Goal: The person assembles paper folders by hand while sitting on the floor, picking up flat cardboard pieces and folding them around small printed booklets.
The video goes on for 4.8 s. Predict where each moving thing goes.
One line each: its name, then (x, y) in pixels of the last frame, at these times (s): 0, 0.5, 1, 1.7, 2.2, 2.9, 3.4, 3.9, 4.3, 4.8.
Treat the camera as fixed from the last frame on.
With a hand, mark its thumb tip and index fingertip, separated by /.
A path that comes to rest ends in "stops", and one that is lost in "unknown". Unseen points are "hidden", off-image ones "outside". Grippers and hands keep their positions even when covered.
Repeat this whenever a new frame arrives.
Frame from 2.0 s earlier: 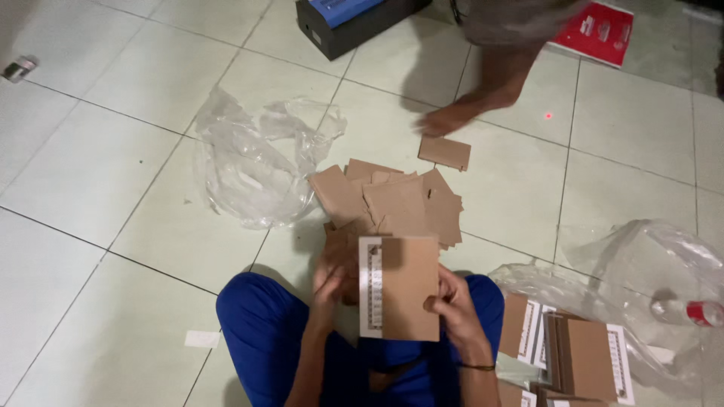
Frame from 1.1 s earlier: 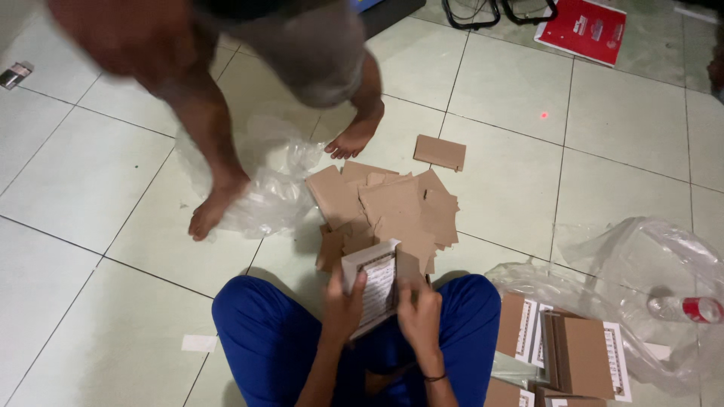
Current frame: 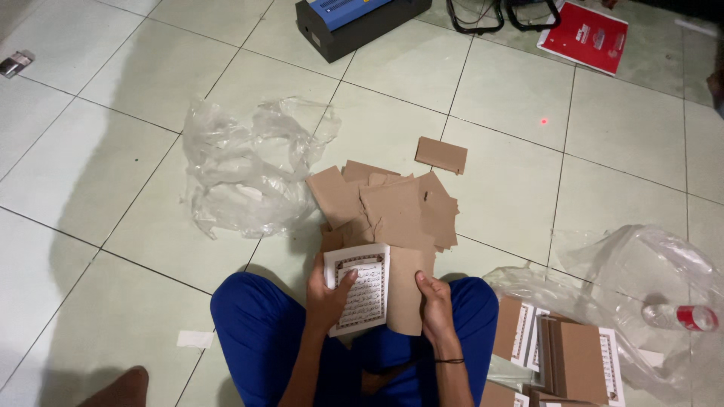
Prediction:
white printed booklet: (359, 289) (360, 290) (359, 290) (361, 288) (356, 285) (351, 281) (344, 279) (329, 280) (359, 280) (487, 376)
brown cardboard cover: (411, 291) (413, 290) (414, 292) (418, 294) (414, 288) (415, 283) (419, 280) (405, 277) (404, 254) (404, 254)
left hand: (354, 278)/(344, 264) (355, 278)/(344, 263) (355, 279)/(342, 262) (357, 281)/(344, 272) (351, 281)/(340, 268) (345, 274)/(334, 269) (335, 271)/(321, 263) (316, 270)/(300, 258) (352, 275)/(332, 247) (500, 396)/(495, 381)
right hand: (420, 280)/(428, 301) (422, 280)/(420, 294) (423, 281)/(417, 291) (413, 299)/(412, 285) (415, 288)/(408, 283) (408, 297)/(401, 293) (416, 295)/(411, 284) (398, 288)/(394, 288) (382, 321)/(394, 288) (476, 398)/(485, 385)

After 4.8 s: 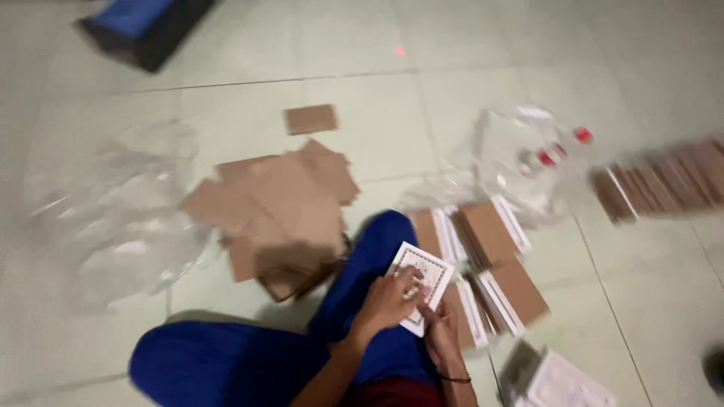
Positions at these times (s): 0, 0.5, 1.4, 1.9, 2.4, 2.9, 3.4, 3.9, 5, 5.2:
white printed booklet: (416, 286) (579, 403) (577, 394) (577, 394) hidden hidden hidden hidden hidden hidden
white printed booklet: (467, 314) (467, 314) (470, 319) (479, 310) (339, 269) (296, 278) (292, 277) (285, 281) (277, 282) (275, 282)
brown cardboard cover: (455, 315) (455, 315) (456, 324) (471, 320) (355, 274) (321, 267) (346, 267) (339, 266) (332, 268) (329, 266)
left hand: (427, 296)/(421, 287) (480, 328)/(482, 313) (441, 334)/(447, 297) (456, 286)/(449, 298) (359, 259)/(342, 271) (308, 262)/(302, 267) (293, 270)/(274, 260) (283, 272)/(271, 264) (277, 277)/(267, 267) (277, 276)/(268, 269)
right hand: (418, 309)/(421, 294) outside (464, 345)/(471, 361) (491, 346)/(507, 340) (345, 233)/(358, 210) (324, 292)/(331, 260) (352, 246)/(360, 264) (340, 240)/(343, 257) (334, 243)/(333, 257) (330, 241)/(330, 256)

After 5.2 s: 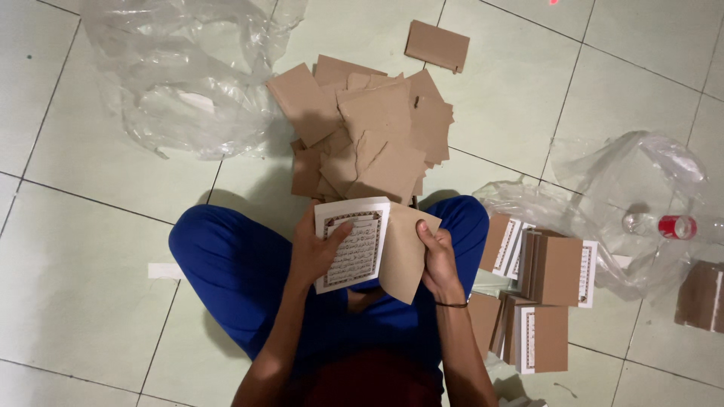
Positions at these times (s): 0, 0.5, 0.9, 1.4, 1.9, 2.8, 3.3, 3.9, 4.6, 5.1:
white printed booklet: (351, 244) (351, 242) (350, 245) (345, 243) (343, 250) (339, 255) (333, 246) (330, 256) (331, 238) (328, 233)
brown cardboard cover: (408, 251) (412, 247) (411, 249) (406, 245) (410, 250) (408, 253) (406, 237) (404, 244) (393, 223) (395, 215)
left hand: (349, 231)/(341, 216) (347, 230)/(336, 210) (346, 231)/(337, 213) (341, 232)/(329, 208) (336, 238)/(320, 211) (331, 243)/(320, 221) (322, 232)/(313, 218) (322, 236)/(314, 233) (337, 243)/(294, 218) (326, 246)/(297, 227)
right hand: (420, 222)/(411, 237) (420, 218)/(414, 232) (417, 220)/(410, 233) (403, 238)/(400, 251) (414, 234)/(409, 247) (413, 239)/(406, 241) (406, 242)/(405, 258) (407, 253)/(403, 260) (405, 274)/(404, 264) (397, 243)/(403, 270)

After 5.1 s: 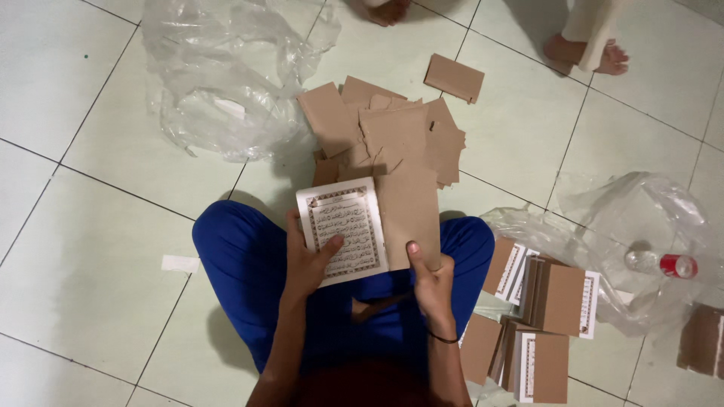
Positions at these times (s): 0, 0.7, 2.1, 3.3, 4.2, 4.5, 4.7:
white printed booklet: (344, 232) (344, 230) (346, 237) (391, 278) (365, 244) (359, 224) (359, 222)
brown cardboard cover: (408, 220) (414, 222) (422, 222) (401, 239) (391, 234) (383, 219) (383, 219)
left hand: (341, 243)/(316, 223) (341, 243)/(315, 223) (346, 253)/(305, 215) (371, 315)/(372, 260) (350, 236)/(352, 225) (355, 225)/(352, 221) (357, 230)/(351, 233)
right hand: (408, 248)/(412, 274) (414, 242)/(412, 256) (431, 245)/(427, 249) (439, 276)/(406, 288) (393, 273)/(398, 240) (384, 262)/(412, 227) (363, 260)/(394, 222)

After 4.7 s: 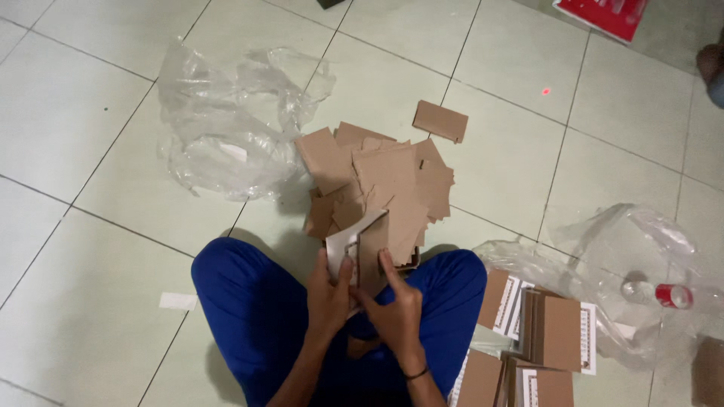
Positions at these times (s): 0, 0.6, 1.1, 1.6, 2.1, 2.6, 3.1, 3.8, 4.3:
white printed booklet: (351, 258) (344, 271) (353, 274) (347, 268) (349, 272) (345, 276) (344, 278) (336, 271) (337, 269)
brown cardboard cover: (373, 254) (398, 268) (396, 285) (392, 272) (397, 278) (399, 280) (403, 281) (397, 271) (400, 271)
left hand: (348, 266)/(343, 269) (331, 265)/(330, 260) (356, 271)/(323, 250) (345, 273)/(333, 262) (347, 271)/(326, 255) (345, 267)/(313, 249) (348, 267)/(313, 247) (333, 266)/(317, 263) (335, 265)/(321, 260)
right hand: (355, 295)/(384, 257) (396, 266)/(415, 293) (399, 267)/(406, 287) (379, 275)/(398, 271) (409, 264)/(411, 292) (405, 258)/(395, 278) (408, 259)/(399, 275) (397, 283)/(393, 286) (399, 273)/(393, 270)

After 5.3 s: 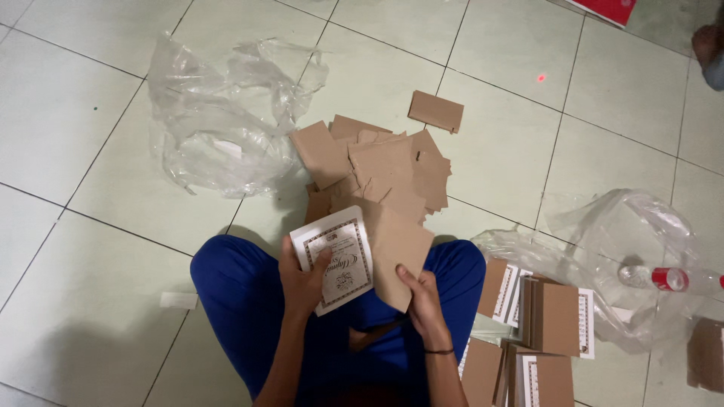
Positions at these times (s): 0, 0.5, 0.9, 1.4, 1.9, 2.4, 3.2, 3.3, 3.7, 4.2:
white printed booklet: (334, 259) (332, 259) (329, 259) (326, 256) (306, 250) (306, 253) (350, 254) (360, 258) (388, 287) (438, 304)
brown cardboard cover: (399, 257) (401, 248) (403, 245) (405, 243) (402, 241) (401, 192) (347, 168) stops
left hand: (329, 256)/(314, 249) (330, 254)/(314, 254) (322, 253)/(307, 250) (320, 256)/(302, 248) (294, 251)/(273, 238) (292, 254)/(275, 248) (321, 268)/(306, 264) (314, 269)/(304, 262) (375, 296)/(374, 289) (434, 306)/(424, 290)
right hand: (401, 276)/(393, 269) (401, 271)/(395, 279) (402, 271)/(395, 260) (406, 270)/(394, 271) (413, 263)/(410, 274) (410, 246)/(413, 244) (372, 290)/(373, 269) (390, 286)/(393, 270) (418, 274)/(415, 271) (451, 305)/(450, 298)

